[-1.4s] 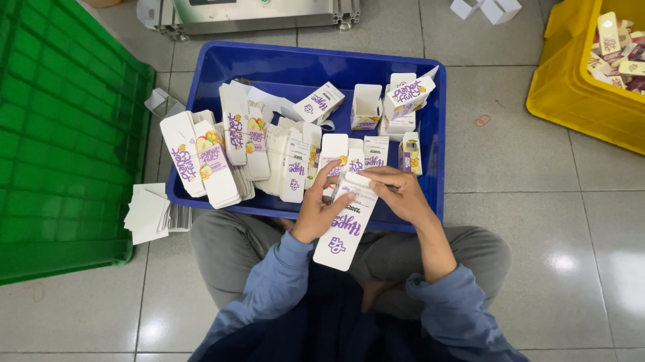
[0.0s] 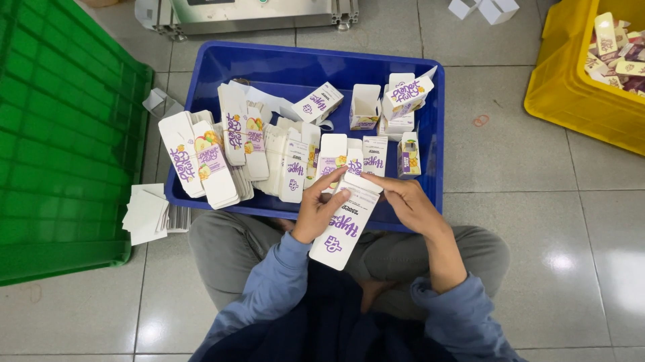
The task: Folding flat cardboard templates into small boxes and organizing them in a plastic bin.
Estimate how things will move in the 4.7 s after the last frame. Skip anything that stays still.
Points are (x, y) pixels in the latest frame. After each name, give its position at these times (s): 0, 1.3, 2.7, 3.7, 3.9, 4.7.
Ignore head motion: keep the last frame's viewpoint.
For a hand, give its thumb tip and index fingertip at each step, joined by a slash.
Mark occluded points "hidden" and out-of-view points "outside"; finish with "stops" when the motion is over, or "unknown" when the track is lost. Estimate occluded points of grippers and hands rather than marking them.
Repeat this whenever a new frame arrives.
left hand: (349, 192)/(347, 168) (350, 196)/(349, 170) (362, 222)/(337, 159) (371, 221)/(342, 161) stops
right hand: (389, 190)/(365, 173) (384, 197)/(373, 185) (364, 193)/(362, 184) (356, 200)/(352, 182) (356, 200)/(352, 185) (359, 206)/(361, 184)

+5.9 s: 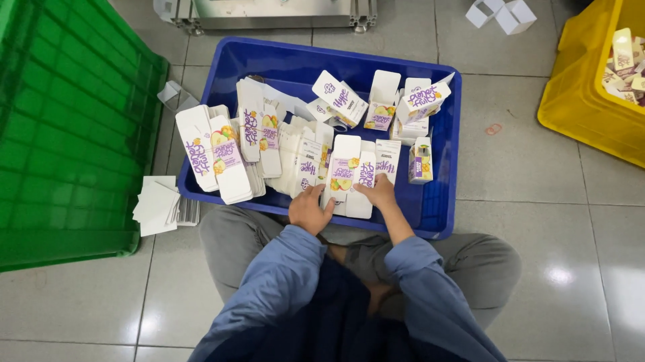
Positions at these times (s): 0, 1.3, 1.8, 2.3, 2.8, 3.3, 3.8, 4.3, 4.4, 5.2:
white and purple printed carton: (352, 175) (352, 172) (352, 165) (351, 171) (355, 171) (354, 174) (358, 189) (360, 198) stops
left hand: (334, 198)/(323, 187) (327, 199)/(322, 194) (364, 192)/(324, 161) (362, 188)/(344, 168) (360, 180)/(341, 166) (359, 174)/(332, 152) (355, 181)/(339, 153) (355, 178)/(353, 174) (355, 179)/(353, 175) (360, 184)/(346, 164)
right hand: (355, 186)/(375, 178) (350, 187)/(375, 152) (364, 170)/(372, 157) (376, 165)/(366, 155) (364, 170)/(373, 164) (366, 166)/(369, 162) (373, 167)/(370, 152) (372, 166)/(365, 172) (372, 167)/(366, 173) (377, 164)/(376, 165)

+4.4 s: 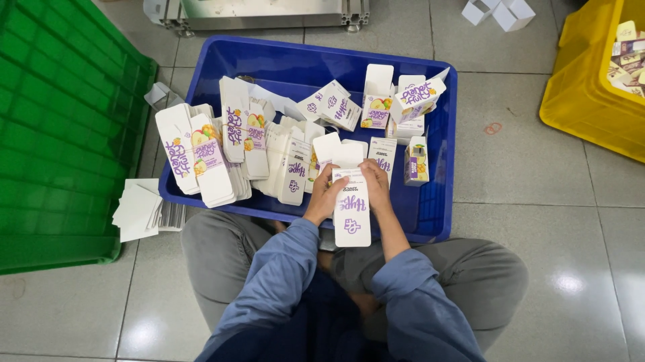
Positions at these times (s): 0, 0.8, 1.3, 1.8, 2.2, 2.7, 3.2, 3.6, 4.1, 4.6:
white and purple printed carton: (351, 199) (352, 198) (358, 197) (355, 198) (350, 197) (352, 191) (342, 179) stops
left hand: (345, 177)/(344, 174) (351, 183)/(337, 163) (360, 206)/(350, 178) (355, 206)/(352, 176) (351, 194)/(348, 173) (347, 188)/(345, 170) (360, 187)/(337, 153) (358, 187)/(337, 156) (362, 186)/(341, 157) (362, 195)/(354, 158)
right hand: (363, 165)/(357, 172) (369, 162)/(367, 164) (383, 162)/(381, 156) (375, 170)/(376, 162) (367, 174)/(367, 159) (372, 167)/(376, 154) (352, 173)/(360, 160) (351, 172)/(358, 161) (358, 169)/(363, 164) (369, 169)/(364, 164)

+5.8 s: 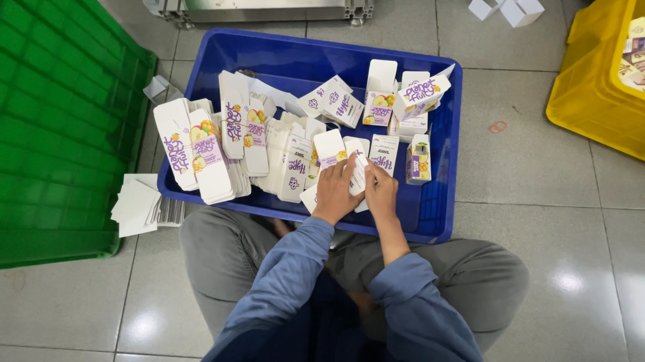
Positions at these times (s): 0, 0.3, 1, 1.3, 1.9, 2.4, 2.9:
white and purple printed carton: (345, 180) (346, 181) (346, 181) (345, 182) (338, 179) (352, 88) (344, 86)
left hand: (363, 191)/(354, 153) (363, 192)/(355, 156) (365, 189)/(354, 154) (365, 192)/(356, 155) (359, 183)/(348, 150) (371, 189)/(340, 156) (337, 166)/(309, 146)
right hand: (369, 168)/(364, 160) (372, 169)/(366, 162) (360, 171)/(362, 154) (360, 172)/(358, 156) (357, 173)/(362, 160) (403, 121)/(399, 122) (361, 178)/(373, 171)

